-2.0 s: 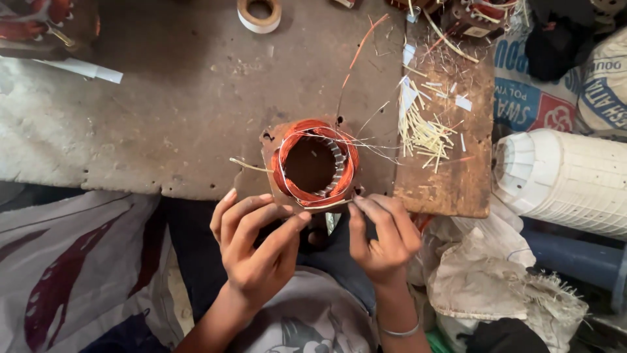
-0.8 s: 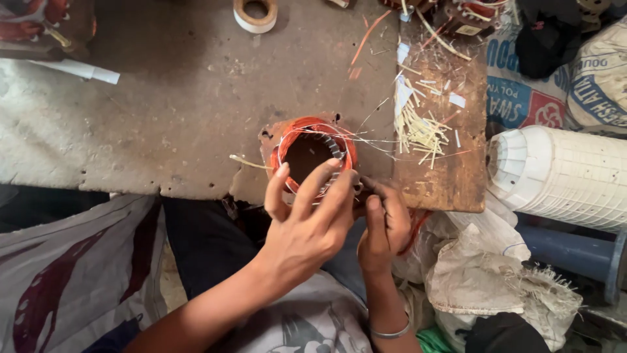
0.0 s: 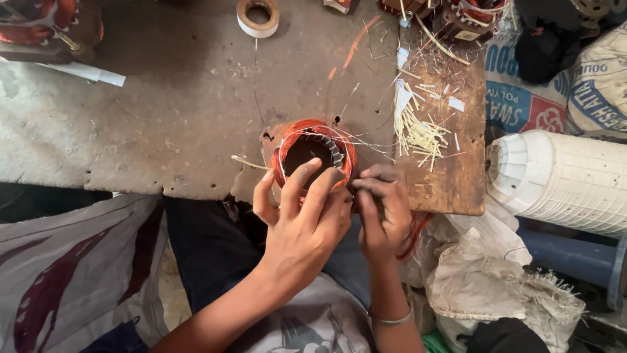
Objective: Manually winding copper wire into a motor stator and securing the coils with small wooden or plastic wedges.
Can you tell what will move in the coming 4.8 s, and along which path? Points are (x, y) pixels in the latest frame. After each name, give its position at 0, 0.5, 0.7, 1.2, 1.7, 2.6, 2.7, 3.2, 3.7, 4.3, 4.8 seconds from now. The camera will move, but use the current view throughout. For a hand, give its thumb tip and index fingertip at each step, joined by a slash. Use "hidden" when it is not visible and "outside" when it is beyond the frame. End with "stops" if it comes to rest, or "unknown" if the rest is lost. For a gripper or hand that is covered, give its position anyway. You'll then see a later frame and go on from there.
cream insulating sleeve: hidden hidden hidden (334, 203) (344, 191) (344, 194) (344, 196) (338, 204) stops
cream insulating sleeve: hidden hidden hidden hidden hidden hidden hidden (488, 211) (439, 310) (430, 305) (415, 284)
left hand: (342, 207)/(339, 191) (344, 207)/(342, 187) (354, 196)/(356, 175) (309, 212)/(316, 202) (328, 204)/(330, 196) (329, 200)/(322, 179) (325, 204)/(330, 198) (374, 295)/(393, 280) (374, 298)/(393, 269) (377, 290)/(388, 267) (380, 287)/(388, 253)
right hand: (365, 188)/(361, 185) (371, 188)/(363, 180) (373, 189)/(367, 173) (347, 192)/(348, 191) (359, 200)/(361, 188) (372, 195)/(380, 181) (421, 181)/(428, 178) (475, 222)/(489, 215) (427, 317)/(433, 305) (420, 304)/(424, 298) (401, 284)/(400, 275)

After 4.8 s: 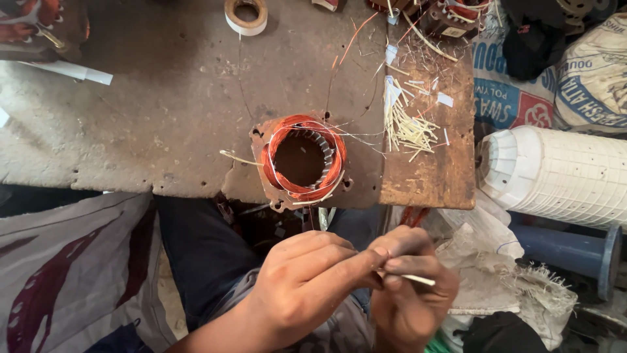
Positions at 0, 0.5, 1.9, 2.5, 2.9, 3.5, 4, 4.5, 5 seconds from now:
cream insulating sleeve: (408, 277) (437, 289) (346, 238) hidden hidden (313, 203) hidden hidden hidden
left hand: (372, 280)/(378, 245) (377, 288)/(399, 272) (310, 225)/(318, 223) (325, 182)/(304, 186) (308, 192)/(301, 179) (341, 225)/(337, 213) (344, 217)/(348, 202) (336, 207)/(352, 194) (340, 209)/(359, 184)
right hand: (393, 278)/(392, 268) (422, 292)/(417, 281) (383, 261)/(386, 257) (384, 198)/(387, 186) (332, 224)/(334, 221) (362, 234)/(360, 240) (374, 232)/(376, 231) (413, 239)/(425, 228) (360, 213)/(368, 207)

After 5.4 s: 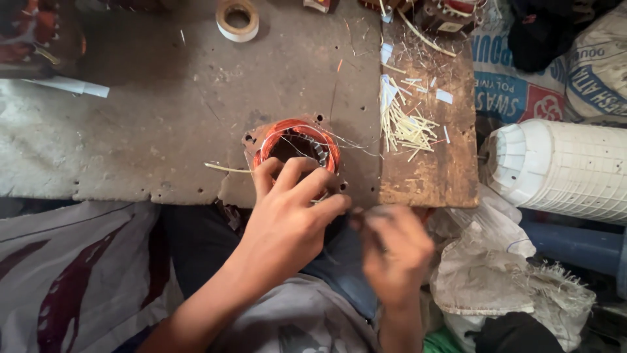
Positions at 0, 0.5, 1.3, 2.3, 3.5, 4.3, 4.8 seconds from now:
left hand: (325, 213)/(342, 204) (329, 218)/(344, 201) (327, 218)/(346, 198) (328, 221)/(347, 204) stops

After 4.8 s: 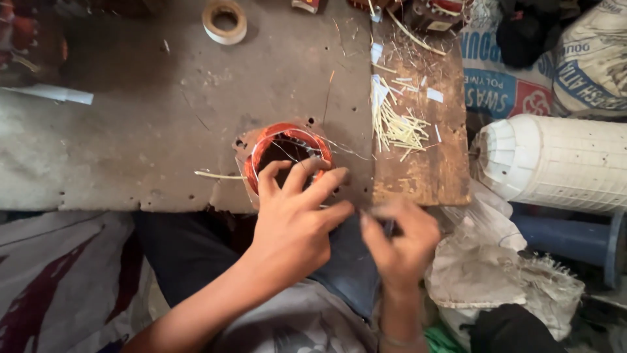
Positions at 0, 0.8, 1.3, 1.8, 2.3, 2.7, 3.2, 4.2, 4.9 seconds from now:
copper-wound motor stator: (288, 166) (284, 165) (279, 170) (279, 171) (282, 171) (282, 175) (279, 175) (283, 168) (289, 177)
cream insulating sleeve: hidden (314, 204) (314, 210) (312, 196) (292, 193) (289, 202) (295, 202) (293, 209) (293, 209)
left hand: (325, 223)/(344, 211) (309, 215)/(313, 198) (309, 211)/(313, 202) (302, 203)/(300, 195) (295, 197)/(288, 163) (305, 201)/(284, 175) (266, 215)/(288, 198) (257, 219)/(226, 183) (339, 298)/(339, 285)
right hand: (358, 224)/(359, 220) (337, 215)/(345, 205) (350, 201)/(341, 215) (366, 193)/(352, 185) (341, 189)/(340, 178) (339, 205)/(340, 192) (320, 199)/(312, 193) (327, 237)/(320, 220) (416, 153)/(425, 149)

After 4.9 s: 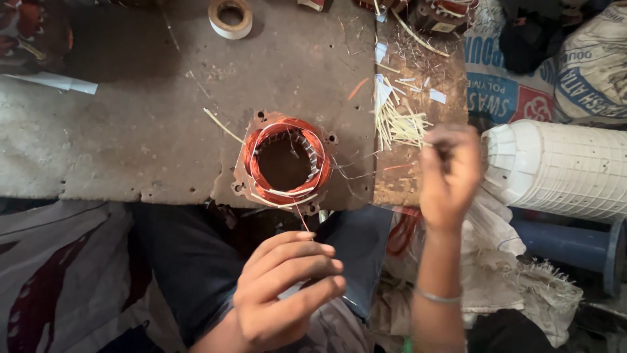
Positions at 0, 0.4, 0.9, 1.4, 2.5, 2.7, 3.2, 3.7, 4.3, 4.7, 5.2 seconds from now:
cream insulating sleeve: hidden (448, 261) (461, 348) (453, 342) (359, 262) (313, 233) (297, 209) (286, 204) hidden hidden hidden
left hand: (337, 289)/(338, 275) (364, 307)/(366, 283) (426, 326)/(429, 314) (414, 318)/(422, 303) (327, 250)/(336, 232) (324, 296)/(336, 278) (301, 224)/(294, 218) (290, 215)/(281, 210) (330, 230)/(332, 224) (322, 223)/(336, 206) (320, 229)/(351, 204)
right hand: (418, 149)/(426, 145) (439, 252)/(454, 247) outside/(488, 341) outside/(478, 338) (381, 307)/(397, 311) (360, 342)/(369, 342) (299, 214)/(351, 124) (406, 127)/(403, 127) (379, 232)/(373, 232) (346, 316)/(346, 319) (362, 243)/(365, 240)

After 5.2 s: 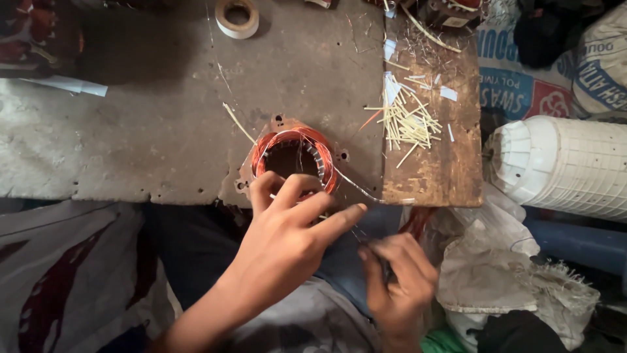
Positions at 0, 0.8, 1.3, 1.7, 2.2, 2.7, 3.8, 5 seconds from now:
left hand: (325, 233)/(356, 208) (333, 226)/(344, 196) (331, 221)/(338, 196) (327, 219)/(338, 197) (327, 217)/(340, 196) (327, 216)/(340, 193) (326, 223)/(345, 193) (332, 221)/(344, 203)
right hand: (367, 246)/(371, 244) (369, 223)/(368, 213) (356, 232)/(359, 226) (343, 218)/(355, 213) (346, 222)/(354, 219) (346, 227)/(353, 221) (352, 216)/(361, 196) (364, 221)/(366, 214)

